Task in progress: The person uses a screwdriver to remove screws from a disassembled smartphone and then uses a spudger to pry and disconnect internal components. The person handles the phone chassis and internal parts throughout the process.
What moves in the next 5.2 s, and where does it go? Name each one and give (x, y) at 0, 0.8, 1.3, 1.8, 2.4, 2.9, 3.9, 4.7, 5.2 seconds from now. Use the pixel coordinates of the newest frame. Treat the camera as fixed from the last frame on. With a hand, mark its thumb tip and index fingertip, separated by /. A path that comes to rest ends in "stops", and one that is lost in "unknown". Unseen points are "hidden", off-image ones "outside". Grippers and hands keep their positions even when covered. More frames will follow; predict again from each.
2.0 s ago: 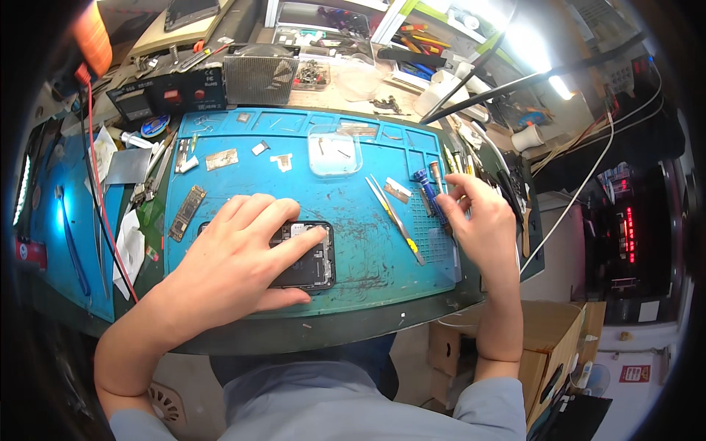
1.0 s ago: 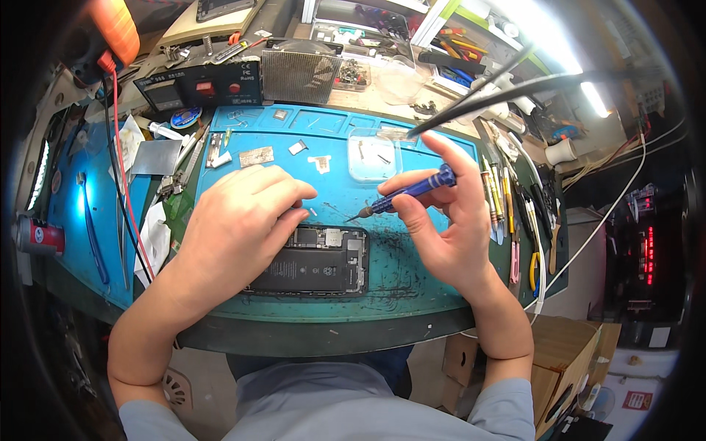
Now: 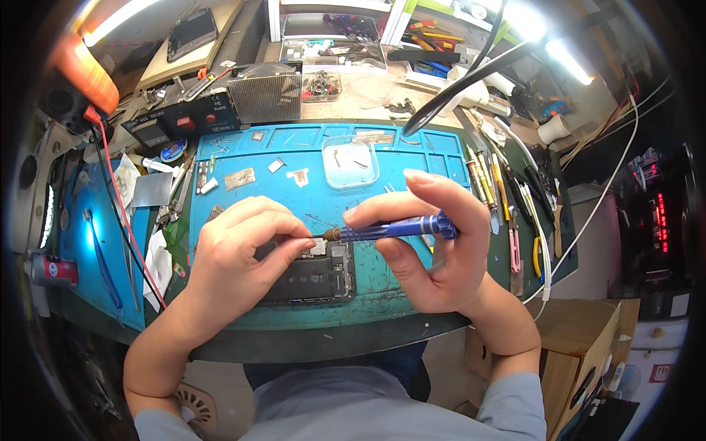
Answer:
blue precision screwdriver: (388, 230) (391, 227) (389, 229) (389, 228) (407, 212) (393, 211) (391, 205) (387, 204) (381, 207)
left hand: (302, 245)/(298, 237) (303, 243)/(301, 233) (301, 243)/(301, 234) (302, 245)/(302, 230) (326, 256)/(330, 240) (322, 253)/(324, 239) (324, 249)/(332, 234) (323, 248)/(331, 235) (318, 248)/(330, 227)
right hand: (371, 248)/(407, 162) (376, 241)/(409, 171) (375, 242)/(402, 178) (377, 242)/(406, 174) (389, 223)/(410, 154) (382, 220)/(394, 158) (381, 217)/(393, 146) (373, 228)/(395, 152) (370, 228)/(390, 157)

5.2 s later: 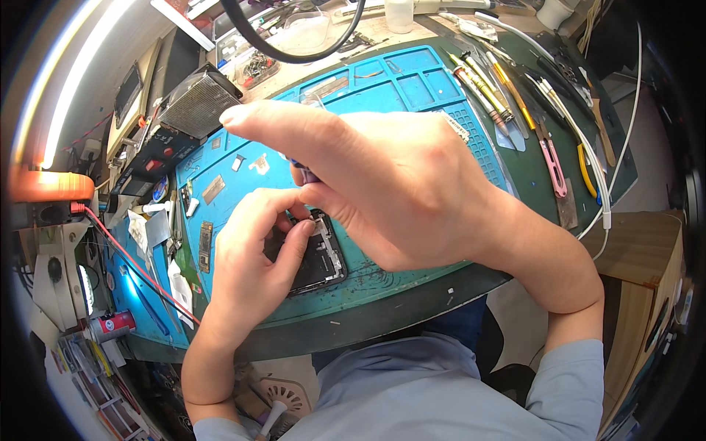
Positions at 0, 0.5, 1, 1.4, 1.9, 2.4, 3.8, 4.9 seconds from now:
left hand: (304, 230)/(306, 205) (296, 227)/(307, 209) (297, 228)/(301, 217) (298, 231)/(298, 217) (300, 226)/(291, 217) (297, 225)/(289, 223) (298, 225)/(286, 225) (295, 226)/(285, 228)
right hand: (316, 200)/(258, 120) (302, 212)/(249, 137) (301, 221)/(261, 151) (292, 222)/(256, 154) (291, 229)/(256, 160) (291, 227)/(260, 170) (294, 222)/(265, 180) (293, 229)/(264, 186)

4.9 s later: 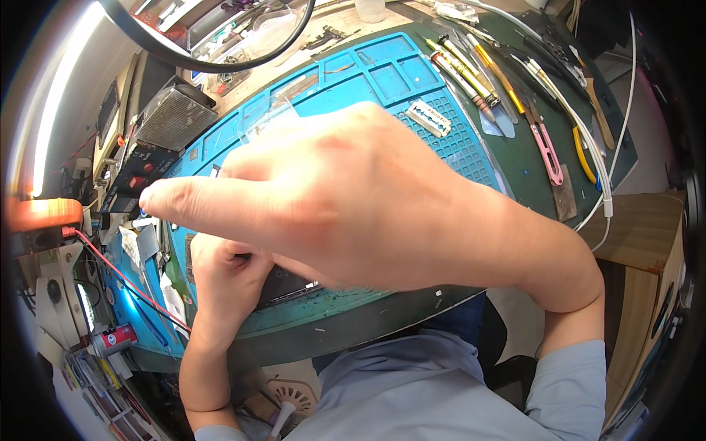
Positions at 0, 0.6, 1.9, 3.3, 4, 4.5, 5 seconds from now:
blue precision screwdriver: hidden hidden hidden hidden hidden (434, 117) (452, 137)
left hand: (274, 233)/(264, 236) (275, 233)/(263, 235) (280, 237)/(267, 230) (281, 233)/(267, 231) (280, 232)/(274, 224) (279, 236)/(285, 212) (282, 261)/(286, 222)
right hand: (261, 241)/(226, 201) (255, 238)/(220, 208) (258, 244)/(205, 208) (255, 247)/(209, 201) (253, 224)/(207, 182) (430, 132)/(409, 84) (477, 95)/(486, 94)

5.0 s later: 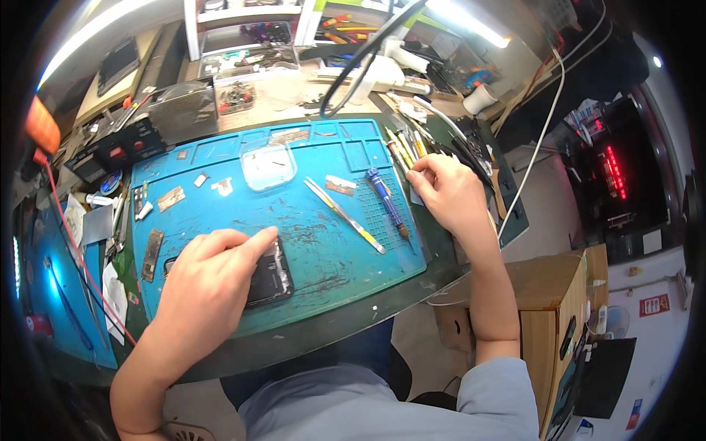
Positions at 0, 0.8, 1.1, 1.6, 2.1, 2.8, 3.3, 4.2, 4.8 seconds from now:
silver screwdriver with orange cap: hidden (298, 190) (284, 187) (283, 190) (284, 192) (288, 196) (286, 201) (286, 205) (316, 190)
left hand: (251, 272)/(269, 236) (211, 218)/(210, 209) (217, 225)/(216, 217) (241, 239)/(233, 228) (236, 234)/(232, 228) (235, 234)/(229, 230) (238, 239)/(233, 232) (240, 244)/(236, 239) (225, 234)/(224, 221)
right hand: (412, 175)/(418, 175) (300, 197)/(301, 149) (283, 193)/(281, 150) (278, 201)/(289, 149) (280, 206)/(286, 152) (284, 209)/(295, 133) (280, 215)/(282, 140) (276, 222)/(274, 157) (310, 195)/(322, 126)

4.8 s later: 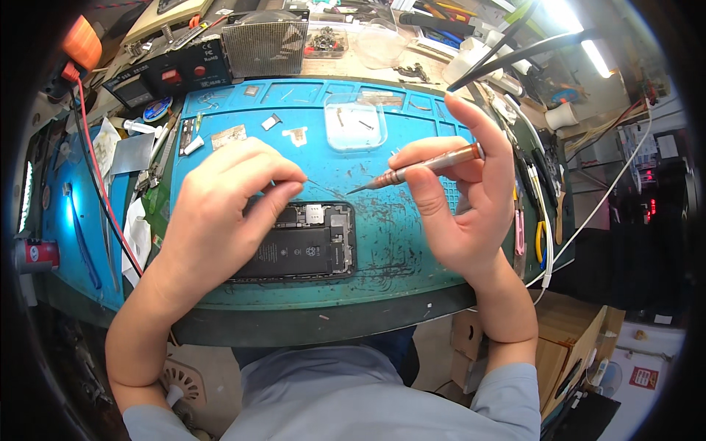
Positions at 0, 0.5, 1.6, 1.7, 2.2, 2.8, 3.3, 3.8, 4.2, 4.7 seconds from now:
silver screwdriver with orange cap: (419, 169) (429, 163) (397, 184) (394, 184) (384, 189) (413, 215) (424, 207) (423, 188) (433, 177) (412, 188)
left hand: (289, 191)/(292, 176) (324, 297)/(334, 227) (339, 290)/(344, 225) (340, 291)/(343, 225) (341, 292)/(344, 225) (326, 243)/(323, 226) (322, 236)/(319, 227) (327, 232)/(319, 220) (328, 251)/(326, 208) (348, 299)/(345, 227)
right hand: (408, 172)/(444, 99) (421, 165)/(453, 94) (380, 197)/(401, 127) (376, 200)/(399, 124) (370, 202)/(382, 127) (394, 228)/(450, 141) (404, 221)/(463, 132) (415, 201)/(468, 125) (424, 188)/(484, 112) (396, 195)/(427, 124)

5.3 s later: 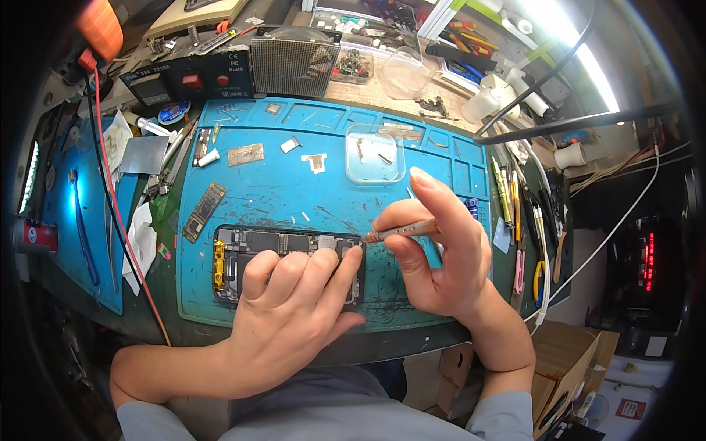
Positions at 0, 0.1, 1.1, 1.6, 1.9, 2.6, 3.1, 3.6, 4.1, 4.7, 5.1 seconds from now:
silver screwdriver with orange cap: (402, 230) (401, 229) (380, 227) (380, 225) (372, 223) (378, 218) (500, 233) (387, 194) (390, 200) (401, 203) (393, 206)
left hand: (346, 321)/(351, 258) (346, 321)/(351, 258) (346, 317)/(346, 257) (340, 316)/(344, 252) (340, 315)/(345, 251) (333, 316)/(342, 254) (263, 126)/(279, 111) (286, 193)/(288, 178) (313, 226)/(309, 209) (307, 221)/(303, 211) (306, 219)/(301, 209)
right hand: (385, 236)/(411, 166) (384, 235)/(408, 167) (374, 230)/(361, 181) (378, 229)/(361, 180) (371, 231)/(347, 180) (387, 215)/(392, 137) (482, 224)/(501, 174) (380, 192)/(400, 145) (385, 203)/(416, 144) (383, 208)/(421, 143) (377, 215)/(412, 147)

